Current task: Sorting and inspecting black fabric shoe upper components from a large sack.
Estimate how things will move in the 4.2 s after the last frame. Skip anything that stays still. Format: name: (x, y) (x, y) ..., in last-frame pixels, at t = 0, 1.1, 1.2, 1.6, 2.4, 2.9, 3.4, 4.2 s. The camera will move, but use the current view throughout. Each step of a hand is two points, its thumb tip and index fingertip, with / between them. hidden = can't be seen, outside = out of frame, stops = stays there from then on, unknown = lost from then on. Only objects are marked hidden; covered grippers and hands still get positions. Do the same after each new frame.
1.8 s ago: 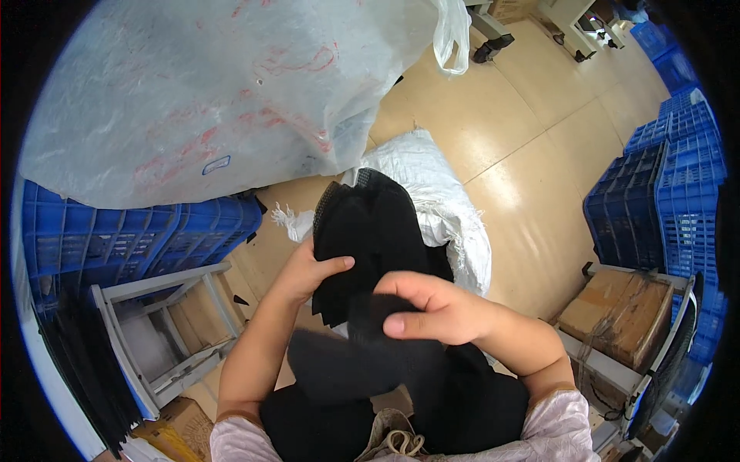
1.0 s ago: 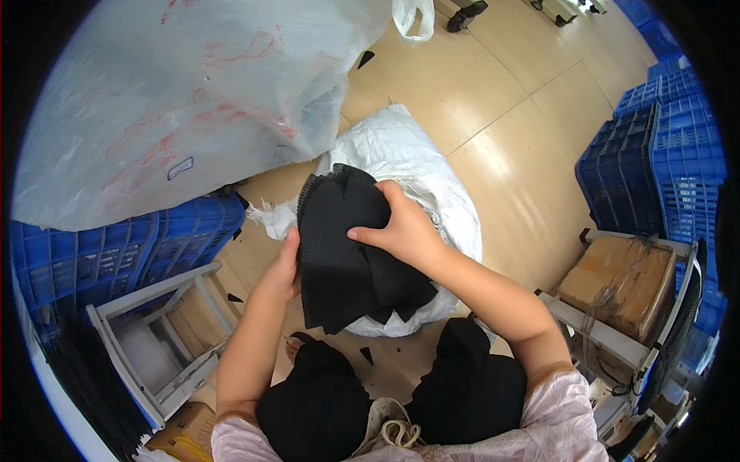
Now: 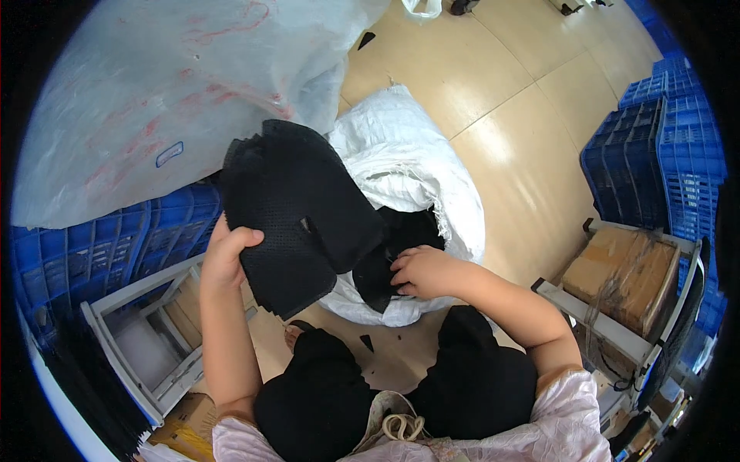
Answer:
stack of black fabric shoe uppers: (295, 219) (345, 247) (350, 245) (267, 225) (338, 225) (351, 258) (344, 255) (382, 259)
black fabric shoe upper piece: (379, 277) (351, 249) (359, 248) hidden hidden hidden hidden hidden
black fabric shoe upper piece: hidden hidden hidden (395, 273) (381, 310) (363, 265) (350, 264) hidden
left hand: (256, 236)/(259, 193) (270, 220)/(305, 210) (280, 229)/(309, 209) (227, 234)/(233, 195) (321, 250)/(317, 199) (323, 232)/(332, 208) (319, 251)/(326, 210) (348, 285)/(356, 211)
right hand: (410, 292)/(395, 280) (358, 189)/(364, 182) (357, 187)/(365, 179) (417, 248)/(404, 246) (374, 274)/(380, 266) (356, 211)/(363, 205) (359, 219)/(366, 173) (387, 263)/(370, 215)

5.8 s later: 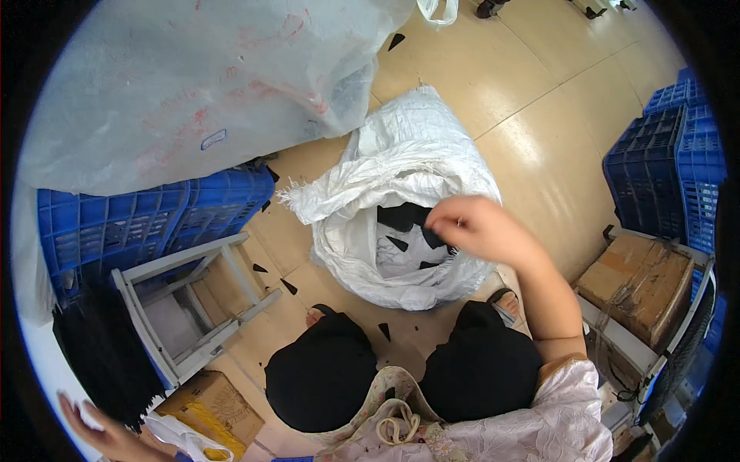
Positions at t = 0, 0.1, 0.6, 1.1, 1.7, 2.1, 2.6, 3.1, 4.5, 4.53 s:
white woven sack: (399, 191) (399, 191) (405, 176) (410, 184) (397, 173) (401, 162) (398, 162) (393, 287) stops
stack of black fabric shoe uppers: hidden hidden (422, 207) (422, 207) (426, 191) (434, 191) (437, 195) (437, 197) (416, 181) (415, 181)
right hand: (441, 233)/(435, 225) (423, 260)/(420, 257) (464, 225)/(463, 210) (447, 216)/(446, 198) (436, 184)/(440, 154) (442, 180)/(443, 150) (448, 173)/(442, 144) (447, 166)/(440, 133) (488, 187)/(466, 179) (486, 188)/(464, 177)

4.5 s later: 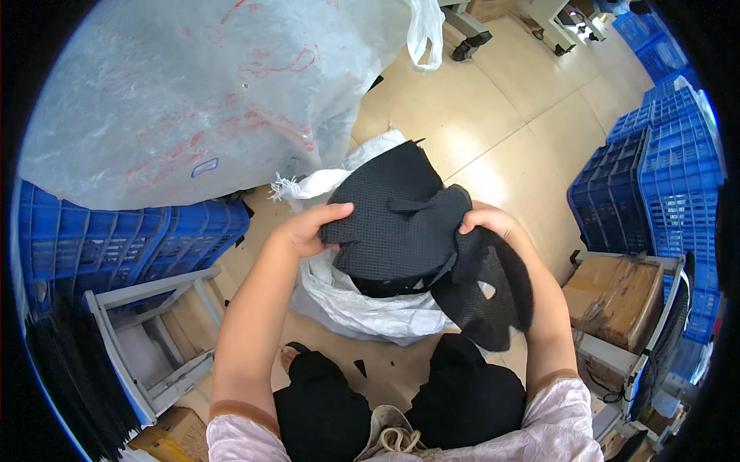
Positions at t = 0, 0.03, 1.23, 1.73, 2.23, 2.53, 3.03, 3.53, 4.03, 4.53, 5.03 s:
stack of black fabric shoe uppers: (395, 219) (395, 219) (305, 205) (379, 205) (387, 198) (412, 193) (484, 226) (478, 227) (478, 228) (472, 227) (467, 225)
black mesh shoe upper piece: (488, 289) (493, 287) (426, 290) (576, 179) (411, 213) hidden hidden hidden hidden hidden hidden
left hand: (348, 211)/(363, 204) (344, 209)/(360, 206) (270, 229)/(269, 183) (353, 209)/(345, 187) (362, 213)/(359, 190) (392, 237)/(372, 194) (450, 273)/(436, 229) unknown
right hand: (465, 224)/(443, 217) (464, 224)/(442, 215) (430, 281)/(430, 255) (594, 173)/(590, 124) (445, 221)/(460, 194) (456, 218)/(423, 212) (452, 242)/(436, 225) (456, 239)/(433, 227) (454, 238)/(430, 224) (463, 230)/(433, 217) unknown

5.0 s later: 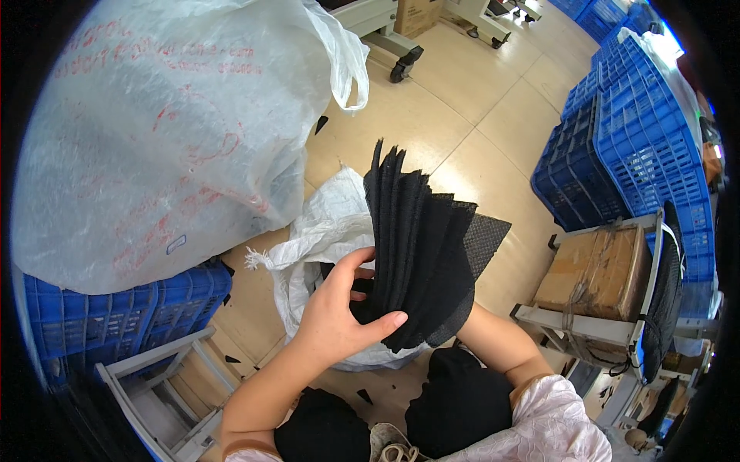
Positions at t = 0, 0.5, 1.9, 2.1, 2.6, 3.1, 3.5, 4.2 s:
stack of black fabric shoe uppers: (419, 248) (412, 248) (408, 246) (403, 246) (395, 242) (380, 245) (384, 243) (374, 244)
left hand: (405, 320)/(370, 250) (401, 319)/(366, 250) (403, 321)/(366, 247) (400, 318)/(361, 246) (398, 315)/(353, 241) (334, 265)/(330, 231) (392, 316)/(335, 237) (336, 257)/(330, 237)

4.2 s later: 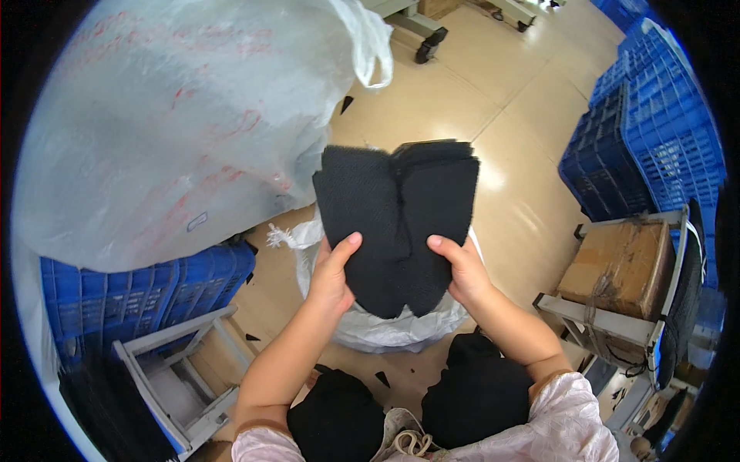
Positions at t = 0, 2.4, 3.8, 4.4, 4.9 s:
white woven sack: (382, 326) (409, 273) (380, 213) (374, 204) (360, 197)
left hand: (358, 237)/(353, 218) (382, 351)/(414, 334) (363, 274)/(337, 229) (288, 232)/(296, 225) (280, 234)/(291, 226)
right hand: (433, 241)/(434, 211) (413, 331)/(408, 324) (424, 143)/(413, 144) (368, 161)/(368, 117) (429, 158)/(420, 136)

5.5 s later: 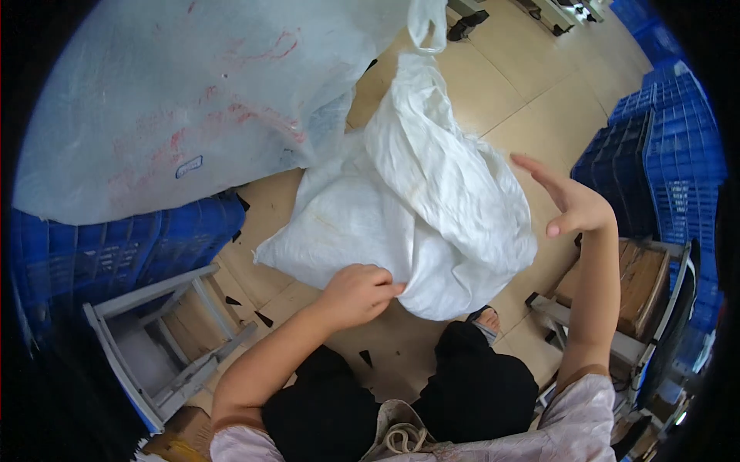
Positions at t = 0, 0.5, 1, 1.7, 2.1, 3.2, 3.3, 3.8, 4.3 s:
white woven sack: (399, 208) (397, 214) (407, 218) (411, 222) (400, 239) (381, 212) (385, 215) (374, 221) (371, 241)
left hand: (384, 293)/(395, 284) (404, 323)/(416, 316) (404, 333)/(417, 326) (370, 268)/(385, 258) (314, 265)/(317, 231) (346, 192)/(364, 164) (363, 215)/(375, 193) (346, 296)/(319, 282) (330, 294)/(316, 280)
right hand: (531, 234)/(511, 169) (515, 148)/(507, 143) (534, 165)/(519, 162) (428, 290)/(406, 271) (425, 271)/(413, 245) (428, 305)/(426, 282) (414, 271)/(408, 243) (415, 227)/(420, 203) (382, 270)/(379, 253)

